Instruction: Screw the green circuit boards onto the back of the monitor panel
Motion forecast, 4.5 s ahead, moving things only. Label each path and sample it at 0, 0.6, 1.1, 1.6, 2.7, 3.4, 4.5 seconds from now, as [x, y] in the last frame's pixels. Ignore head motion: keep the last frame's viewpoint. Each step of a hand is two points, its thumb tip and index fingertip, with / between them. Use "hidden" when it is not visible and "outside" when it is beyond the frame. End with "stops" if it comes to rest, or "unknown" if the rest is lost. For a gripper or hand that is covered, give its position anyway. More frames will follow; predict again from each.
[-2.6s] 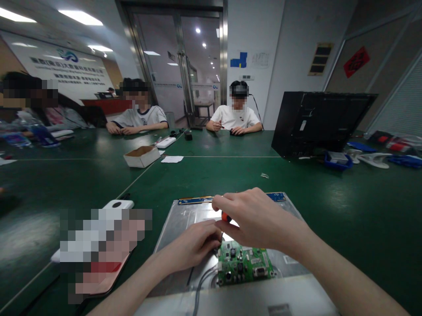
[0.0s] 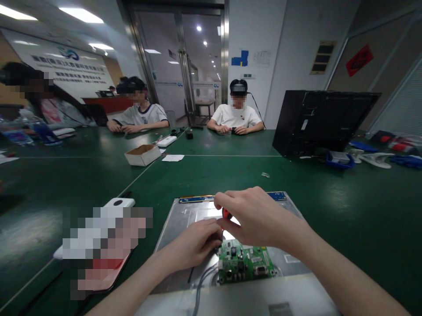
orange and black screwdriver: [226, 216] [226, 215] [227, 215] [226, 217] [229, 212] [233, 206] [235, 209]
right hand: [223, 220]/[222, 214] [221, 219]/[222, 213] [221, 219]/[224, 212] [218, 223]/[221, 214] [223, 217]/[223, 208] [224, 212]/[227, 203] [225, 217]/[228, 206]

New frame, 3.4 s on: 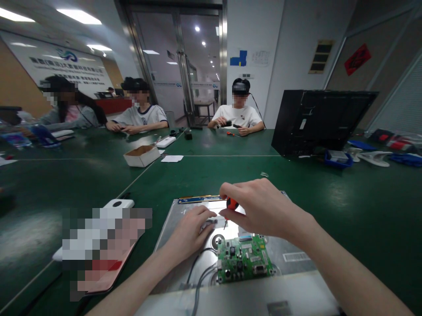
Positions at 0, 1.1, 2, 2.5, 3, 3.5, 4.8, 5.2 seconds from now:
orange and black screwdriver: [231, 206] [233, 209] [233, 231] [235, 234] [232, 238] [234, 236] [235, 235] [228, 249]
left hand: [212, 224]/[215, 223] [213, 275]/[221, 282] [217, 280]/[226, 285] [218, 282]/[227, 289] [218, 282]/[228, 286] [217, 279]/[225, 287] [213, 280]/[221, 285] [212, 279]/[220, 281]
right hand: [222, 212]/[225, 203] [223, 217]/[226, 206] [224, 245]/[221, 232] [228, 247]/[221, 236] [226, 252]/[219, 242] [226, 250]/[220, 235] [227, 249]/[221, 236] [222, 264]/[222, 254]

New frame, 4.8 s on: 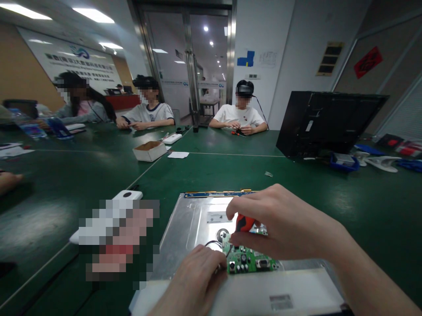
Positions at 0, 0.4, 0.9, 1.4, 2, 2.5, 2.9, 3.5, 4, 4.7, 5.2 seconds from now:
orange and black screwdriver: [243, 226] [236, 238] [231, 243] [230, 247] [230, 248] [229, 248] [229, 247] stops
left hand: [218, 270]/[225, 275] [217, 269]/[224, 271] [217, 268]/[228, 268] [218, 269]/[228, 268] [218, 271]/[232, 266] [221, 269]/[228, 272] [220, 270]/[229, 272] [221, 270]/[229, 272] [220, 269]/[227, 273] [220, 270]/[229, 271] [220, 270]/[230, 270]
right hand: [235, 238]/[230, 226] [230, 252]/[231, 242] [225, 257]/[225, 246] [222, 259]/[226, 250] [219, 261]/[226, 249] [221, 261]/[228, 249] [220, 260]/[228, 249] [226, 257]/[231, 250] [225, 252]/[228, 246] [228, 255]/[227, 247] [227, 255]/[225, 245]

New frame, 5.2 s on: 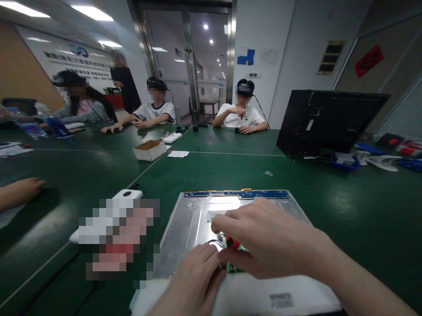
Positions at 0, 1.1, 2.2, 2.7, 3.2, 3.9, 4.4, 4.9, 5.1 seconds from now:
right hand: [227, 254]/[224, 244] [233, 255]/[227, 248] [233, 257]/[228, 248] [231, 255]/[227, 245] [231, 251]/[227, 246] [231, 252]/[226, 245] [234, 255]/[228, 248] [234, 260]/[229, 250] [234, 253]/[228, 247]

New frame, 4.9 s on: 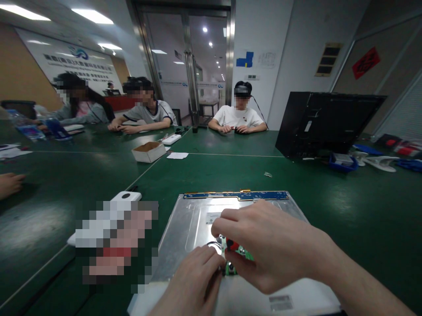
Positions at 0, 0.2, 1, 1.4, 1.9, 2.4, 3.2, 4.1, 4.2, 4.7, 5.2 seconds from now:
right hand: [233, 261]/[228, 251] [233, 255]/[227, 249] [232, 255]/[226, 249] [232, 257]/[226, 249] [229, 252]/[224, 246] [231, 252]/[225, 247] [234, 259]/[228, 251] [229, 252]/[225, 246] [228, 254]/[224, 245] [229, 252]/[223, 244] [231, 253]/[225, 247]

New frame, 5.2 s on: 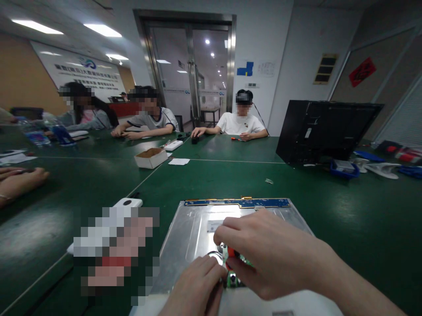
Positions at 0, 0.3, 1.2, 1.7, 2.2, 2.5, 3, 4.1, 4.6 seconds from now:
right hand: [233, 264]/[227, 257] [230, 266]/[229, 256] [238, 269]/[230, 261] [235, 272]/[230, 260] [229, 266]/[228, 256] [236, 272]/[229, 263] [236, 277]/[229, 264] [233, 269]/[229, 259] [231, 266]/[227, 256]

